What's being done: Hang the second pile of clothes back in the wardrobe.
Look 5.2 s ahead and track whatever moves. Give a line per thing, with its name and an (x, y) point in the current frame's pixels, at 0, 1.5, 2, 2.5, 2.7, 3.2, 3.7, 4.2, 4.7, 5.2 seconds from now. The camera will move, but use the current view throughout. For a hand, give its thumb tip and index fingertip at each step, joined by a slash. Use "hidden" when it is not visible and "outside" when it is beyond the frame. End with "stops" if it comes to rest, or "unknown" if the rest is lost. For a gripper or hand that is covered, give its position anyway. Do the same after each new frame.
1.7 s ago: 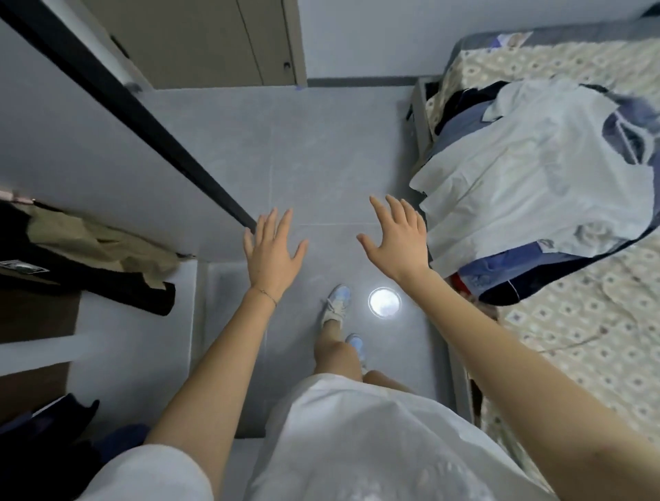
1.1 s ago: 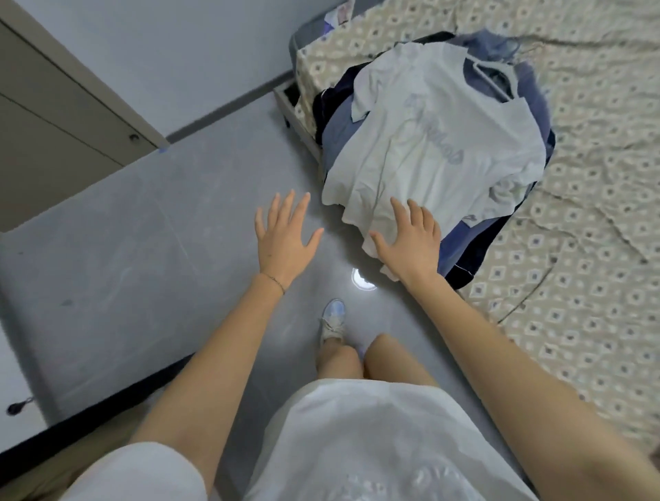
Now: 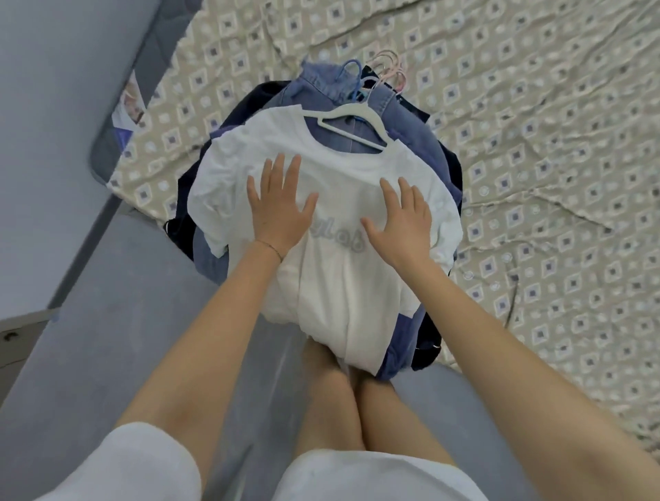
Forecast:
white T-shirt on a white hanger: (335, 232) (334, 273) (310, 356) outside outside outside outside outside outside outside
left hand: (311, 191)/(292, 156) (261, 224)/(255, 227) (190, 438)/(181, 443) outside outside outside outside outside outside unknown
right hand: (365, 216)/(386, 180) (366, 194)/(383, 201) (286, 324)/(317, 316) outside outside outside outside outside outside unknown

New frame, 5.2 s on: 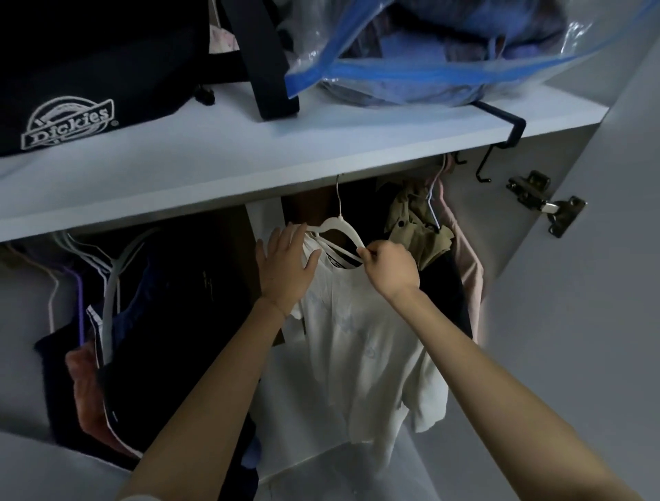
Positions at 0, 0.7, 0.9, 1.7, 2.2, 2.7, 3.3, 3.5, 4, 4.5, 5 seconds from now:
white T-shirt on a white hanger: (361, 336) (353, 322) (364, 316) (407, 298) (404, 305) stops
left hand: (316, 248)/(304, 224) (309, 248)/(295, 225) (309, 252)/(295, 228) (338, 258)/(329, 236) (436, 316)/(430, 288) (544, 490)/(551, 443) outside outside outside unknown
right hand: (361, 246)/(369, 266) (359, 238)/(364, 250) (376, 234)/(381, 245) (442, 225)/(449, 221) (467, 319)/(483, 304) outside outside outside unknown

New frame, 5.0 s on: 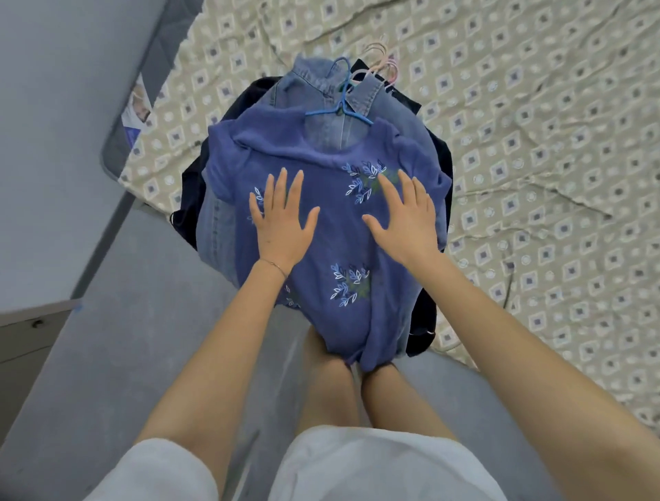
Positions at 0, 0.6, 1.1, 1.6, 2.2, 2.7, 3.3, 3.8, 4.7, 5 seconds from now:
blue floral top on a blue hanger: (335, 232) (335, 232) (325, 227) (322, 271) (260, 415) outside outside outside outside outside
left hand: (313, 207)/(296, 174) (300, 135)/(290, 105) (284, 139)/(281, 142) (244, 217)/(244, 222) outside outside outside outside outside outside
right hand: (367, 214)/(384, 175) (360, 149)/(377, 119) (368, 145)/(375, 154) (340, 193)/(360, 201) (185, 485)/(222, 457) outside outside outside outside outside

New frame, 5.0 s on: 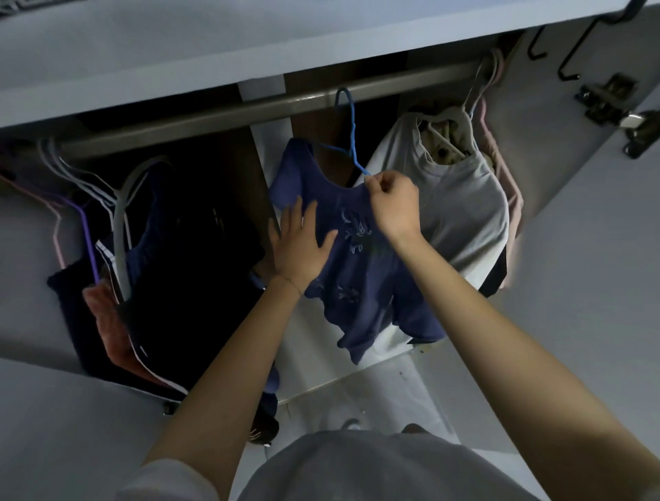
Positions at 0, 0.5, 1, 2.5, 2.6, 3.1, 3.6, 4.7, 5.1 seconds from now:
blue floral top on a blue hanger: (356, 253) (367, 227) (397, 224) (442, 216) stops
left hand: (332, 228)/(311, 200) (332, 210)/(313, 183) (343, 209)/(326, 183) (488, 354)/(480, 314) (522, 396)/(508, 352) outside outside outside outside
right hand: (370, 176)/(367, 189) (381, 149)/(379, 162) (428, 144)/(424, 155) (524, 381)/(554, 352) (551, 429)/(583, 401) outside outside unknown

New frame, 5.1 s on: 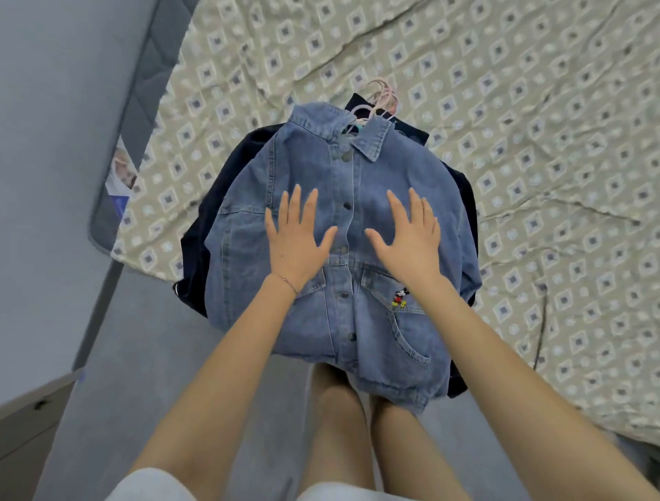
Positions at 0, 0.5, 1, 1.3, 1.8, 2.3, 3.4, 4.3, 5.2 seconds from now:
denim jacket on a pink hanger: (343, 253) (343, 253) (344, 256) (346, 269) (376, 346) (342, 461) outside outside outside
left hand: (330, 226)/(310, 190) (318, 162)/(299, 126) (302, 158)/(286, 143) (300, 191)/(283, 190) (337, 370)/(308, 360) outside outside outside unknown
right hand: (371, 227)/(393, 192) (384, 174)/(408, 141) (391, 169)/(409, 175) (407, 188)/(422, 200) (443, 320)/(479, 333) outside outside outside unknown

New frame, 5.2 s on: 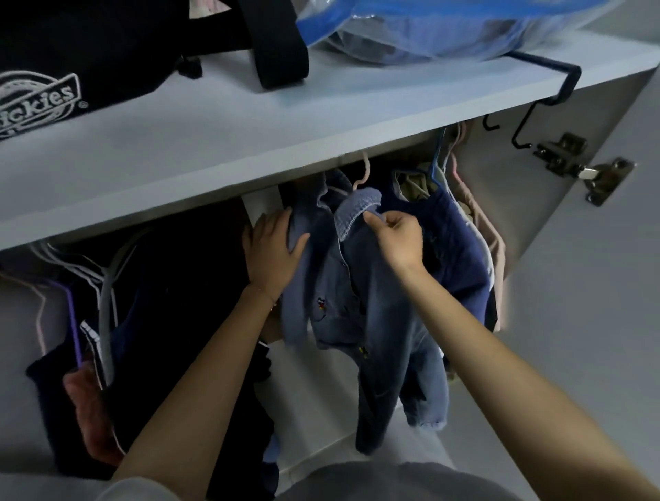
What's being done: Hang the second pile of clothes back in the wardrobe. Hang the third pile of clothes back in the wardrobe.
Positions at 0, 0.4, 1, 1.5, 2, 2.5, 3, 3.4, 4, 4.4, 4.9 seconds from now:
denim jacket on a pink hanger: (366, 300) (370, 281) (392, 277) (399, 276) (399, 277) (399, 277) (399, 277) (399, 277) hidden hidden hidden
left hand: (305, 234)/(288, 215) (307, 230)/(290, 208) (334, 226)/(317, 207) (352, 234)/(338, 212) (425, 282)/(415, 249) (538, 415)/(530, 361) outside outside unknown
right hand: (365, 213)/(387, 234) (372, 197)/(383, 212) (424, 189)/(429, 201) (431, 200)/(432, 198) (457, 283)/(481, 253) (568, 459)/(607, 423) outside outside unknown

